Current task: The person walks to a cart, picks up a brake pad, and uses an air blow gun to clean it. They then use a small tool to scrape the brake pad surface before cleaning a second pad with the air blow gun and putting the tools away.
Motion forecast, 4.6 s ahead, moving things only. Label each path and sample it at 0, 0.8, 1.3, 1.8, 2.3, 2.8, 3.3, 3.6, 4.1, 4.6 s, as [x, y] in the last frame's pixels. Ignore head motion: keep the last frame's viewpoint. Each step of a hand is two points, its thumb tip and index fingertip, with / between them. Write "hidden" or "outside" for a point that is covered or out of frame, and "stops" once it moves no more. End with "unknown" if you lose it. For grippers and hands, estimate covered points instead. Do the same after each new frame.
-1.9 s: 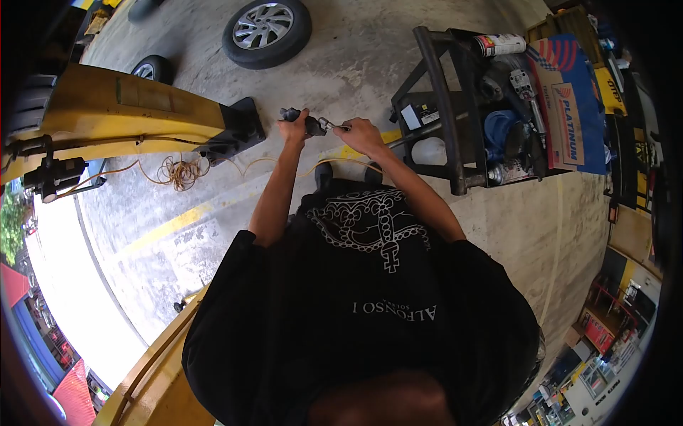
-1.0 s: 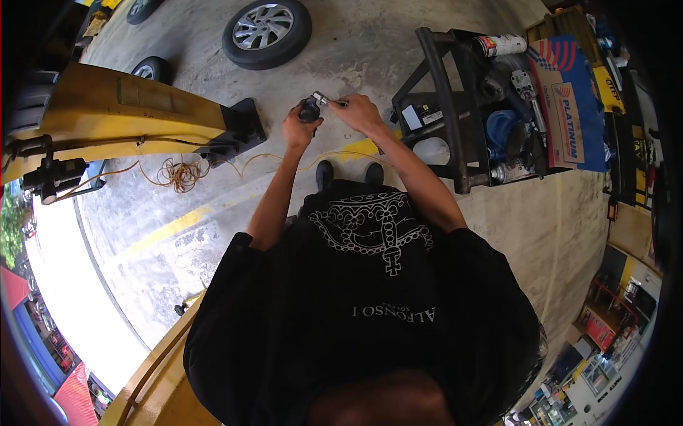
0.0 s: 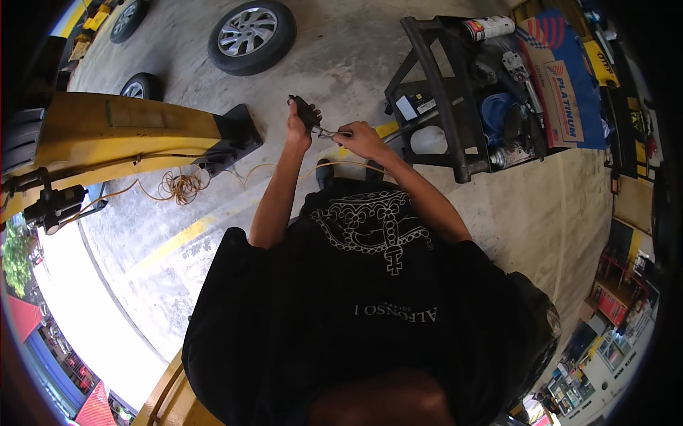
metal air blow gun with hose: [332, 133] [329, 125] [333, 109] [325, 114] [308, 120] [324, 124] [357, 138] [380, 140] [398, 143] [419, 154]
dark brake pad: [305, 112] [298, 106] [315, 115] [306, 127] [307, 132] [305, 125] [341, 127] [354, 126] [372, 127] [380, 123]
left hand: [292, 100]/[306, 99] [313, 108]/[299, 101] [315, 125]/[310, 105] [308, 136]/[322, 124] [306, 144]/[320, 134] [308, 135]/[318, 122] [347, 136]/[346, 125] [359, 109]/[370, 120] [377, 108]/[388, 119] [393, 104]/[400, 118]
right hand: [335, 136]/[340, 133] [329, 127]/[334, 129] [332, 112]/[341, 116] [329, 115]/[336, 119] [310, 126]/[321, 127] [322, 138]/[330, 138] [358, 138]/[363, 141] [387, 141]/[388, 148] [402, 148]/[402, 149] [421, 161]/[416, 162]

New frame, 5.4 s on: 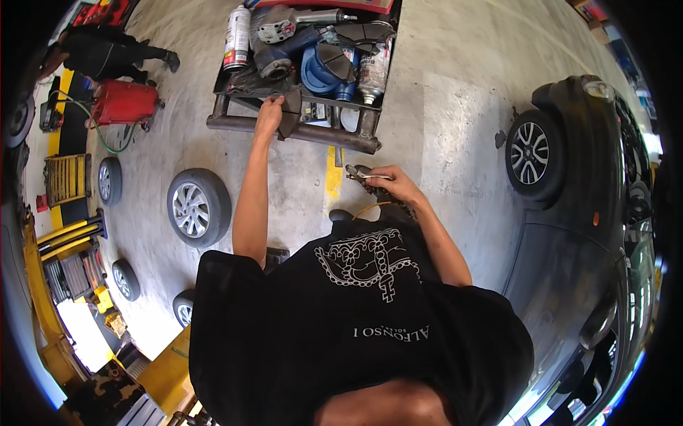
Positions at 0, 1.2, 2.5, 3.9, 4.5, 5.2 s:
metal air blow gun with hose: [363, 176] [306, 212] [258, 259] [253, 255] [267, 264] [275, 264]
dark brake pad: [288, 112] [274, 133] stops
dark brake pad: [336, 62] [276, 231] [272, 269] [273, 268] [266, 267] [268, 271]
left hand: [279, 95]/[275, 99] [263, 229]/[271, 217] [258, 270]/[266, 258] [260, 270]/[267, 257] [254, 271]/[257, 257] [258, 277]/[258, 264]
right hand: [368, 181]/[366, 185] [312, 213]/[315, 213] [262, 265]/[267, 254] [254, 257]/[261, 247] [269, 266]/[272, 255] [279, 270]/[283, 257]

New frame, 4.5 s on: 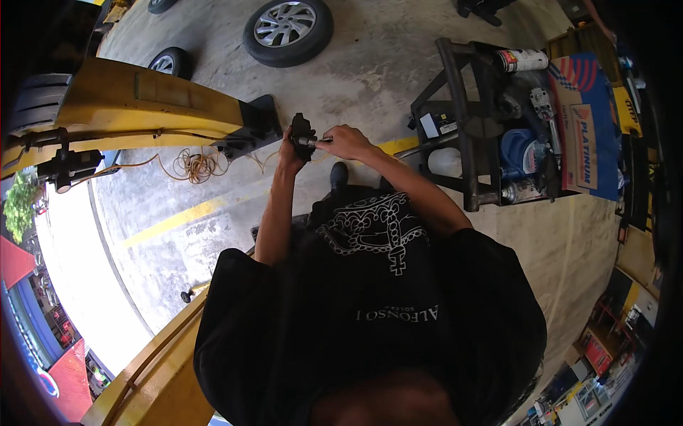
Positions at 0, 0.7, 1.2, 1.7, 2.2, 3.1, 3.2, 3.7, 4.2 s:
metal air blow gun with hose: [317, 142] [317, 150] [308, 153] [316, 144] [315, 143] [305, 129] [306, 131] [320, 143] [317, 124]
left hand: [288, 126]/[306, 123] [280, 132]/[296, 126] [283, 136]/[300, 130] [285, 134]/[302, 129] [291, 132]/[308, 130] [293, 138]/[308, 137] [296, 137]/[308, 135] [303, 135]/[294, 128] [314, 148]/[299, 136]
right hand: [319, 147]/[327, 143] [316, 157]/[327, 154] [310, 155]/[319, 152] [316, 153]/[326, 150] [313, 151]/[322, 147] [303, 136]/[315, 133] [305, 135]/[317, 131] [322, 150]/[330, 145] [315, 133]/[330, 129]

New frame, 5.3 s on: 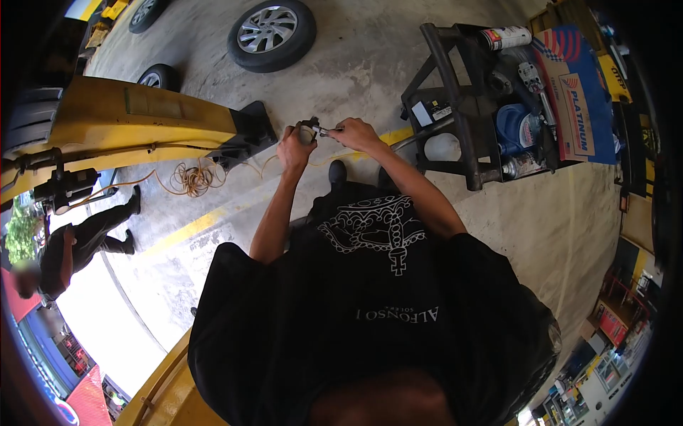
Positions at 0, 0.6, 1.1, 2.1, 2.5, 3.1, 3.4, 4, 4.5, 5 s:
metal air blow gun with hose: [330, 131] [334, 129] [331, 141] [332, 149] [336, 139] [329, 122] [322, 123] [325, 116] [329, 122] [326, 124]
left hand: [315, 142]/[301, 123] [321, 134]/[303, 125] [316, 125]/[305, 134] [314, 125]/[315, 130] [299, 132]/[314, 122] [290, 135]/[303, 122] [289, 135]/[304, 124] [292, 133]/[311, 127] [324, 136]/[312, 124] [316, 132]/[303, 118]
right hand: [331, 131]/[340, 134] [335, 132]/[344, 138] [330, 146]/[342, 145] [331, 150]/[342, 151] [336, 145]/[342, 150] [327, 129]/[335, 132] [325, 124]/[332, 126] [325, 121]/[335, 121] [330, 125]/[339, 125] [326, 127]/[337, 127]

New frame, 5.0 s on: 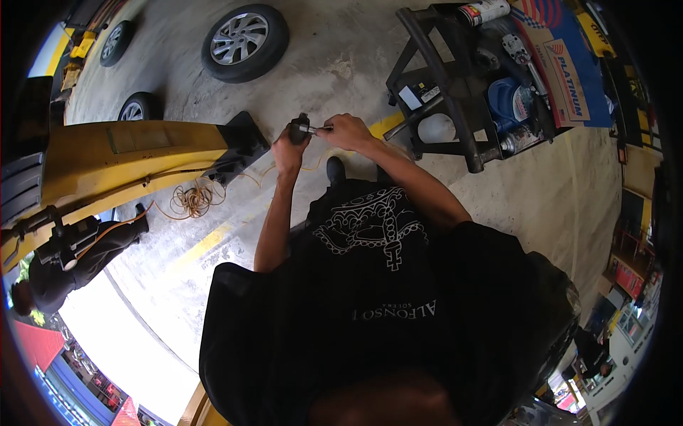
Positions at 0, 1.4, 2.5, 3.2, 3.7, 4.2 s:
metal air blow gun with hose: [317, 129] [440, 164] [486, 178] [485, 179] [484, 183] [496, 192]
dark brake pad: [299, 129] [395, 128] [485, 114] [488, 118] [485, 116] [477, 137]
left hand: [308, 138]/[293, 125] [396, 113]/[405, 119] [486, 124]/[481, 100] [484, 132]/[491, 113] [482, 126]/[489, 108] [522, 120]/[525, 107]
right hand: [318, 133]/[329, 130] [447, 170]/[437, 167] [491, 185]/[481, 180] [491, 186]/[480, 181] [489, 191]/[479, 185] [500, 198]/[491, 192]

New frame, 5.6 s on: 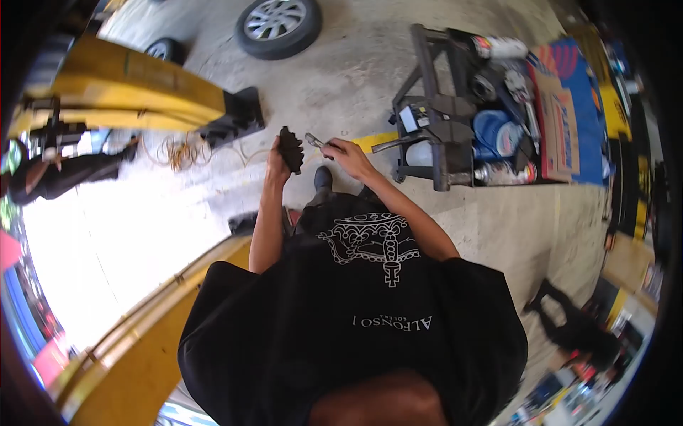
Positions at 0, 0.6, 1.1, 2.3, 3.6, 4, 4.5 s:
metal air blow gun with hose: [322, 146] [267, 141] [261, 150] [271, 163] [274, 147] [281, 148] [282, 145]
dark brake pad: [290, 150] [265, 160] [260, 157] [264, 165] [270, 171] [273, 167] [278, 157]
left hand: [275, 136]/[293, 134] [253, 144]/[269, 147] [250, 144]/[262, 147] [250, 153]/[265, 150] [257, 159]/[275, 156] [274, 160]/[274, 152] [288, 166]/[274, 151]
right hand: [324, 153]/[326, 155] [267, 143]/[278, 145] [260, 153]/[273, 150] [273, 165]/[283, 159] [274, 149]/[285, 147] [280, 151]/[293, 147] [284, 147]/[298, 146]

